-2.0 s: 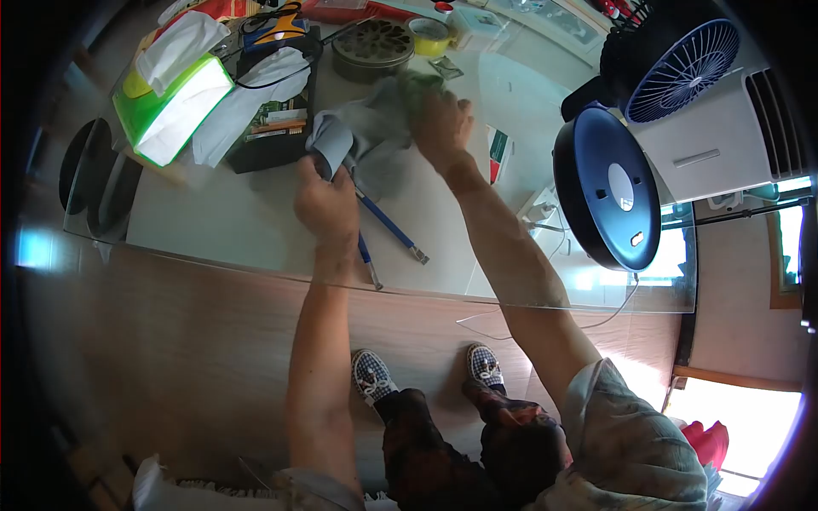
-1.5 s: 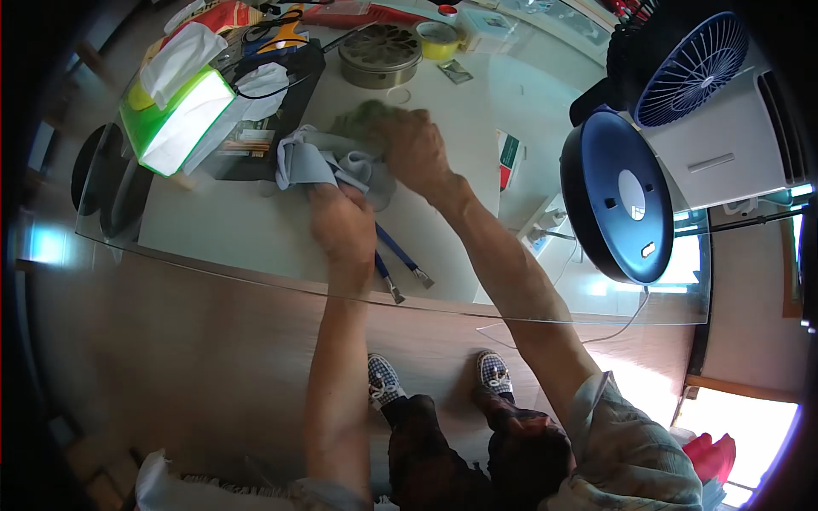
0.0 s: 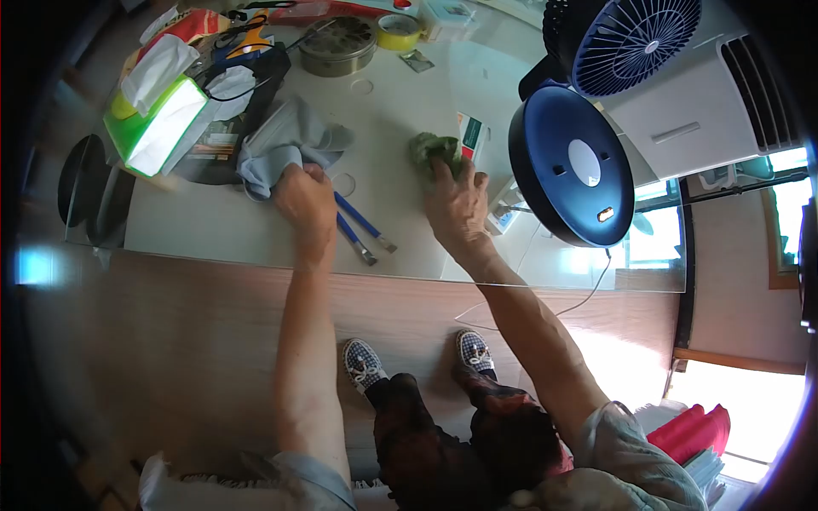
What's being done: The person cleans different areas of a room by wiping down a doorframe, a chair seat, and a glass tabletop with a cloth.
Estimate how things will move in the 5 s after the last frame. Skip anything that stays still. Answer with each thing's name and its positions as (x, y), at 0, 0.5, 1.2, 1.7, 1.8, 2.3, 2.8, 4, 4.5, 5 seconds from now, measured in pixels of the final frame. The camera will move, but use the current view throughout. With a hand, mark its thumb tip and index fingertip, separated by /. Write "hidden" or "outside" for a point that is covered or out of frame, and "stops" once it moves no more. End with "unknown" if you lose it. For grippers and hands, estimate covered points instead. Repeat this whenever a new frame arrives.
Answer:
green cleaning cloth: (435, 153) (326, 102) (407, 211) (409, 224) (416, 232) (441, 325) (442, 459) (446, 179) (415, 323) (409, 318)
pair of blue-handled tools: (357, 226) (359, 230) (355, 222) (347, 208) stops
left hand: (311, 165)/(304, 175) (329, 159)/(309, 173) (335, 143)/(315, 151) (315, 229)/(314, 222) (314, 281)/(317, 273) (334, 466)/(322, 426) (407, 500)/(387, 464) (503, 403)/(480, 376) (538, 424)/(517, 420) (503, 417)/(484, 412)
right hand: (434, 181)/(435, 155) (340, 132)/(326, 110) (420, 233)/(409, 213) (422, 250)/(412, 232) (427, 253)/(413, 238) (454, 338)/(425, 317) (446, 429)/(405, 425) (437, 199)/(455, 167) (422, 330)/(421, 295) (407, 328)/(402, 288)

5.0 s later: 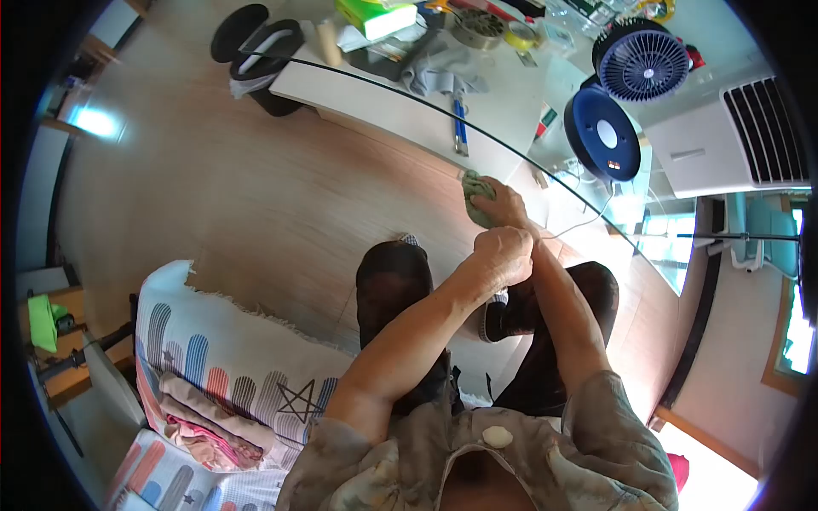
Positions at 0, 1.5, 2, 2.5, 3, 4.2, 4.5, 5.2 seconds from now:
green cleaning cloth: (477, 195) (251, 111) outside outside outside outside outside outside
green tissue pack: (377, 14) (377, 14) (377, 14) (377, 14) (377, 14) (377, 14) (416, 19) (461, 20)
left hand: (524, 260)/(511, 257) (251, 253)/(266, 257) (169, 307)/(183, 298) (168, 95)/(176, 98) outside outside outside outside
right hand: (474, 199)/(479, 176) (248, 114)/(263, 91) (252, 1)/outside outside outside (344, 0)/outside (345, 0)/outside outside

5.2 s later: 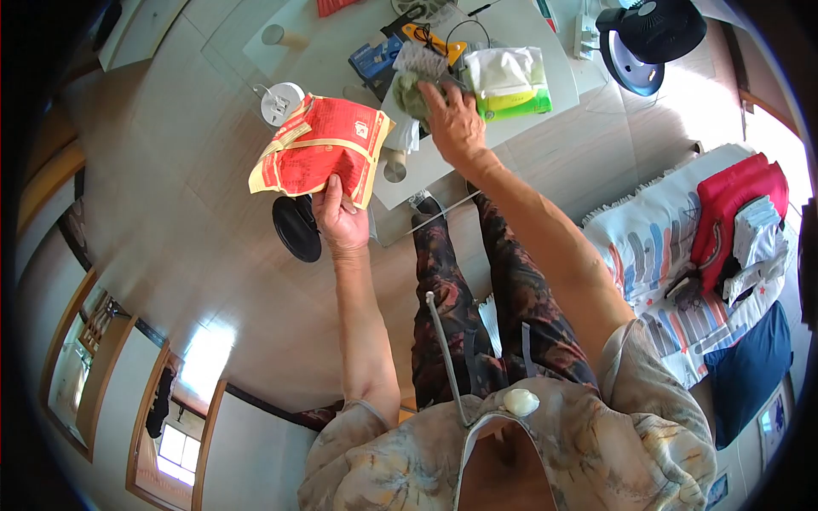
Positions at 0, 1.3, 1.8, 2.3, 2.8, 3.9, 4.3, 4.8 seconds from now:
green cleaning cloth: (413, 93) (353, 56) (544, 129) (577, 89) (572, 100) (459, 191) (348, 221) (324, 196)
red and yellow bag: (322, 151) (321, 167) (377, 102) (408, 73) (401, 62) (407, 73) stops
left hand: (330, 177)/(325, 156) (328, 191)/(322, 175) (380, 129)/(367, 107) (423, 94)/(403, 73) (431, 78)/(394, 67) (403, 294)/(402, 292) (373, 335)/(371, 328) (362, 381)/(363, 376)
right hand: (437, 116)/(423, 89) (375, 81)/(355, 57) (543, 152)/(550, 124) (577, 109)/(585, 84) (577, 114)/(582, 89) (478, 210)/(457, 188) (357, 232)/(349, 205) (330, 213)/(333, 185)

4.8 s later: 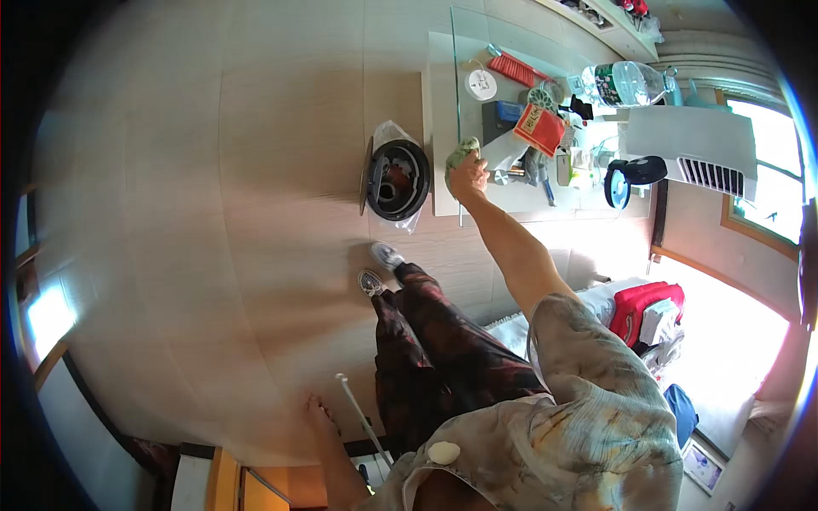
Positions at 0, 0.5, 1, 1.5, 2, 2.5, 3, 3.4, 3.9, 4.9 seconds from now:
green cleaning cloth: (461, 155) (463, 153) (422, 68) (444, 22) (470, 12) (557, 88) (578, 55) (487, 10) (554, 65) (530, 10)
left hand: (312, 395)/(311, 391) (274, 334)/(272, 330) (195, 245)/(198, 245) (154, 108)/(157, 112) outside outside outside outside outside outside
right hand: (454, 170)/(476, 152) (453, 161)/(475, 149) (419, 74)/(438, 65) (441, 20)/(460, 30) (458, 10)/(479, 19) (550, 82)/(560, 93) (571, 53)/(580, 58) (482, 14)/(492, 9) (545, 61)/(559, 68) (524, 8)/(537, 16)

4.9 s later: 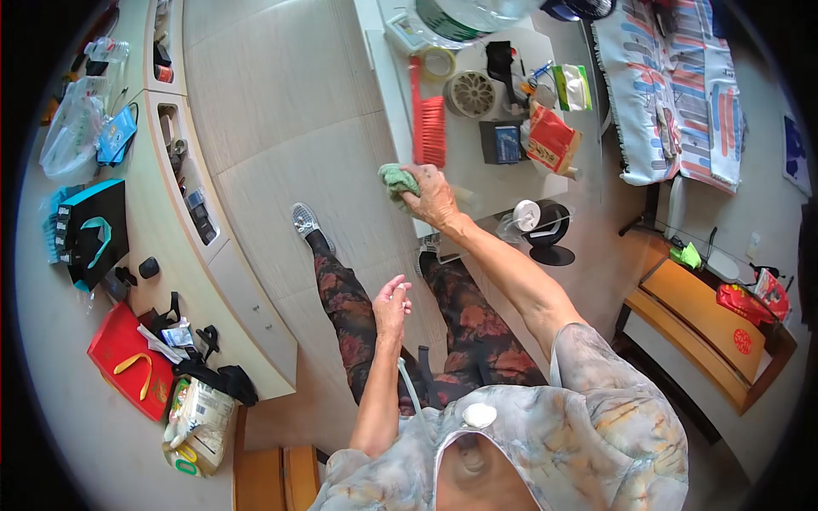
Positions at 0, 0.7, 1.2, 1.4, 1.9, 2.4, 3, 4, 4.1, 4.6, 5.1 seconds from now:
green cleaning cloth: (397, 183) (357, 37) (380, 82) (380, 84) (394, 140) (414, 218) (425, 196) (438, 219) (437, 212) (465, 163) (447, 95)
red hand brush: (428, 124) (428, 124) (428, 124) (428, 124) (428, 124) (428, 124) (428, 124) (441, 141) (439, 141) (360, 138) (327, 119)
left hand: (402, 286)/(401, 277) (338, 247)/(343, 243) (345, 244)/(351, 239) (344, 245)/(350, 241) (345, 245)/(352, 242) (347, 251)/(353, 248) (342, 265)/(346, 263) (420, 113)/(434, 111) (419, 114)/(425, 115) (322, 145)/(326, 138) (302, 168)/(300, 160)
right hand: (404, 195)/(403, 169) (358, 47)/(368, 28) (370, 90)/(397, 75) (372, 92)/(398, 78) (385, 149)/(414, 139) (404, 221)/(434, 214) (421, 191)/(441, 192) (425, 224)/(448, 220) (424, 217)/(447, 216) (451, 164)/(473, 172) (429, 97)/(433, 94)

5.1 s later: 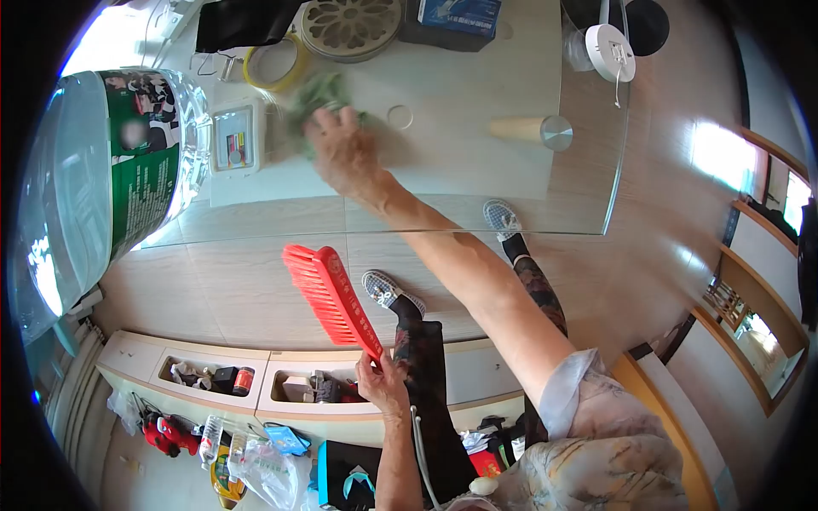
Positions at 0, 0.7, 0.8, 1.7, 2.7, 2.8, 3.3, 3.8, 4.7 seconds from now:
green cleaning cloth: (322, 105) (480, 71) (479, 70) (549, 125) (498, 92) (493, 78) (554, 160) (467, 291) (238, 353)
red hand brush: (330, 298) (365, 272) (362, 259) (352, 156) (371, 117) (376, 117) (381, 123) stops
left hand: (384, 353)/(374, 350) (396, 338)/(383, 332) (390, 329)/(378, 323) (377, 228)/(365, 223) (423, 177)/(404, 171) (425, 174)/(407, 168) (432, 253)/(416, 251) (435, 343)/(426, 334) (277, 426)/(281, 416)
right hand: (320, 141)/(316, 130) (465, 90)/(495, 69) (463, 87)/(494, 65) (544, 147)/(556, 123) (531, 117)/(511, 110) (530, 100)/(511, 90) (546, 151)/(549, 135) (462, 285)/(459, 279) (225, 355)/(233, 335)

